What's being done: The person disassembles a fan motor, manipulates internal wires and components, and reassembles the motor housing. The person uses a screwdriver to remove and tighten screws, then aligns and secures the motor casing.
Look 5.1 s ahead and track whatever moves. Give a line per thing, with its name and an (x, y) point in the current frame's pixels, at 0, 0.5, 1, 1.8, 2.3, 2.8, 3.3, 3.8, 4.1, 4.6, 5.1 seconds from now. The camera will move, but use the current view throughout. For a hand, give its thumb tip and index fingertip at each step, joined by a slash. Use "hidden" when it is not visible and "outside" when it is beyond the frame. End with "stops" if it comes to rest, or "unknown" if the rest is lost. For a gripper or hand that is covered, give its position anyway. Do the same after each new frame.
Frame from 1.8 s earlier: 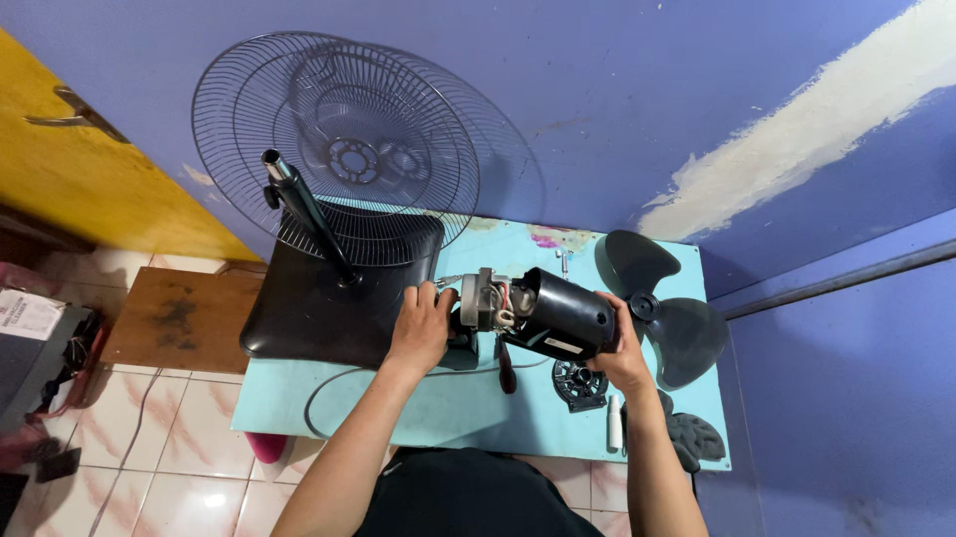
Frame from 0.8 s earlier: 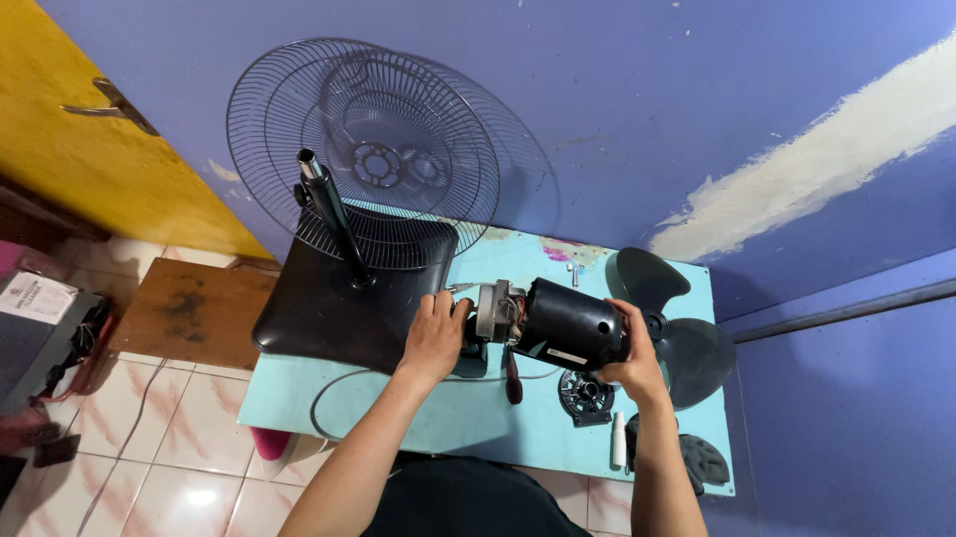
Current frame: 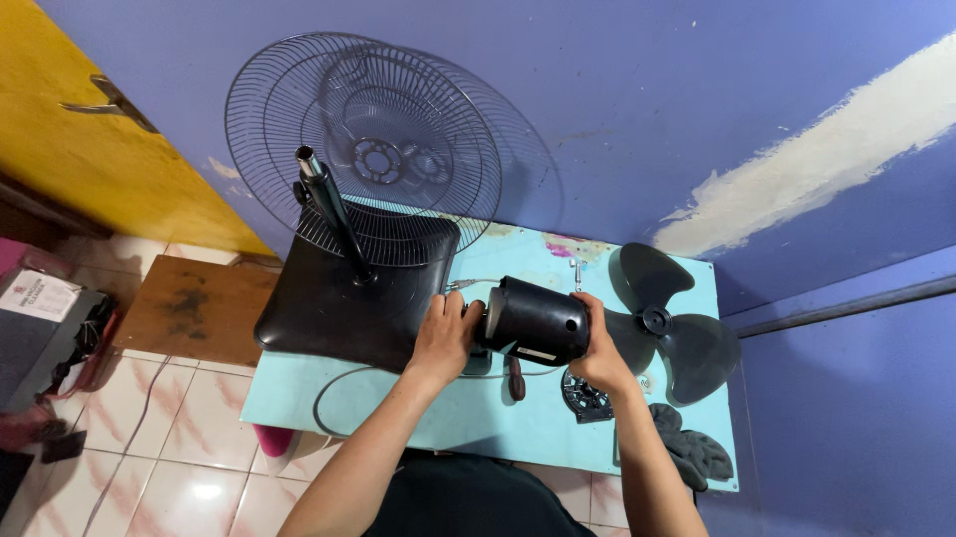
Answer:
black plastic motor cover: (539, 321) (551, 320) (557, 336) (548, 338) (540, 337) (540, 336) (539, 335) (536, 329) (536, 342) (524, 366) (516, 365)
fan motor assembly: (494, 315) (505, 318) (513, 334) (508, 337) (497, 337) (496, 336) (491, 335) (491, 332) (486, 342) (471, 364) (466, 375)
left hand: (465, 326)/(478, 312) (472, 330)/(486, 314) (497, 340)/(492, 339) (490, 343)/(496, 339) (491, 343)/(495, 340) (501, 344)/(490, 335) (491, 348)/(498, 329) (490, 345)/(497, 329) (485, 354)/(492, 334) (470, 378)/(475, 357) (471, 385)/(467, 367)
right hand: (573, 364)/(573, 293) (589, 365)/(574, 291) (589, 342)/(583, 307) (581, 340)/(569, 308) (570, 339)/(565, 306) (569, 338)/(564, 307) (602, 315)/(568, 302) (596, 303)/(567, 302) (596, 331)/(567, 313) (577, 367)/(554, 330) (567, 355)/(543, 324)

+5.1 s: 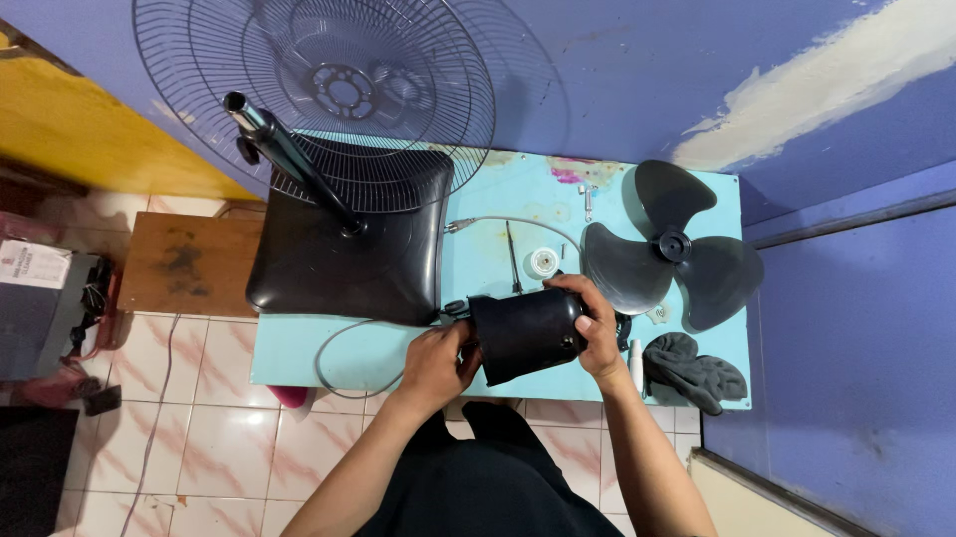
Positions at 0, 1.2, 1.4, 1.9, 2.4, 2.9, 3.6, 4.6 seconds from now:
black plastic motor cover: (526, 334) (518, 275) (522, 267) (510, 247) (509, 246) (503, 253) (509, 265) (527, 282)
fan motor assembly: (472, 343) (490, 304) (496, 289) (498, 276) (498, 275) (494, 281) (488, 294) (500, 316)
left hand: (478, 353)/(473, 334) (485, 310)/(482, 298) (485, 307)/(491, 296) (490, 304)/(497, 292) (490, 305)/(493, 298) (490, 326)/(472, 310) (510, 320)/(447, 277) (515, 329)/(466, 279)
right hand: (583, 322)/(554, 285) (552, 314)/(567, 285) (515, 334)/(526, 310) (473, 338)/(482, 300) (470, 326)/(470, 305) (468, 327)/(471, 322) (468, 326)/(466, 305) (595, 246)/(569, 228)

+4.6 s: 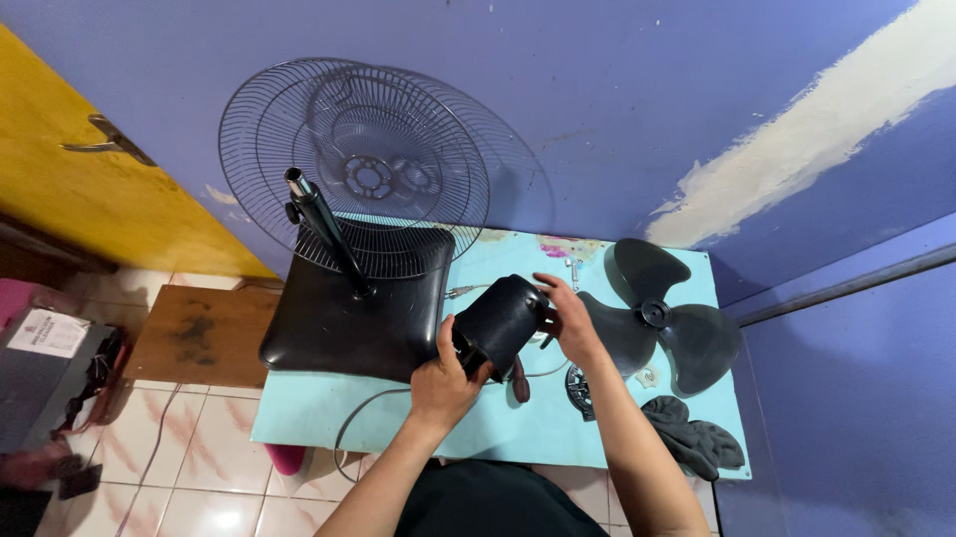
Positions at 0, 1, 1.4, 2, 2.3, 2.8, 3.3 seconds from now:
small black oscillation knob: (545, 342) (545, 342) (545, 342) (551, 341) (561, 321) (549, 301) (533, 305)
left hand: (489, 364)/(446, 316) (471, 355)/(448, 311) (471, 360)/(445, 312) (471, 355)/(450, 312) stops
right hand: (558, 291)/(538, 279) (543, 292)/(526, 287) (572, 295)/(548, 292) (541, 339)/(548, 336) (565, 312)/(567, 305) (557, 305)/(557, 295) (539, 308)/(544, 302)

